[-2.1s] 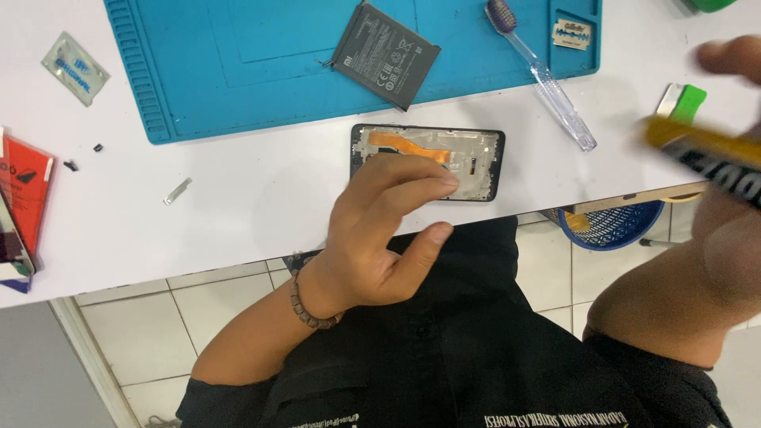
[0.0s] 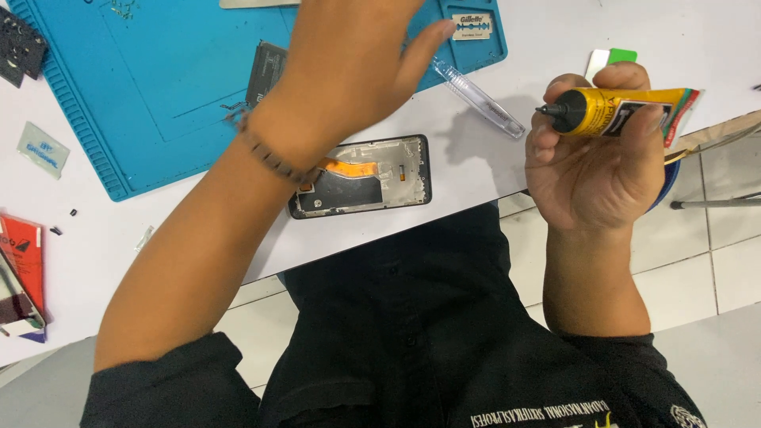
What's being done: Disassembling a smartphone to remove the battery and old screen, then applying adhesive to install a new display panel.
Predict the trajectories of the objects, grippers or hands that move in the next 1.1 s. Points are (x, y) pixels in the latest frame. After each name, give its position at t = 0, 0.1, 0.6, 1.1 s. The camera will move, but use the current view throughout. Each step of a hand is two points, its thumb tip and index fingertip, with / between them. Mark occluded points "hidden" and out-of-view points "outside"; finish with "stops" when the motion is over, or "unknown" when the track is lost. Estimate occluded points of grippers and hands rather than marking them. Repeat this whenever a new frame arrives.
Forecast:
yellow glue tube: (618, 113) (604, 108) (555, 106) (536, 115)
phone frame with orange flex cable: (360, 177) (360, 177) (356, 176) (345, 177)
right hand: (650, 107)/(604, 82) (643, 101)/(596, 75) (585, 102)/(539, 79) (561, 112)/(521, 94)

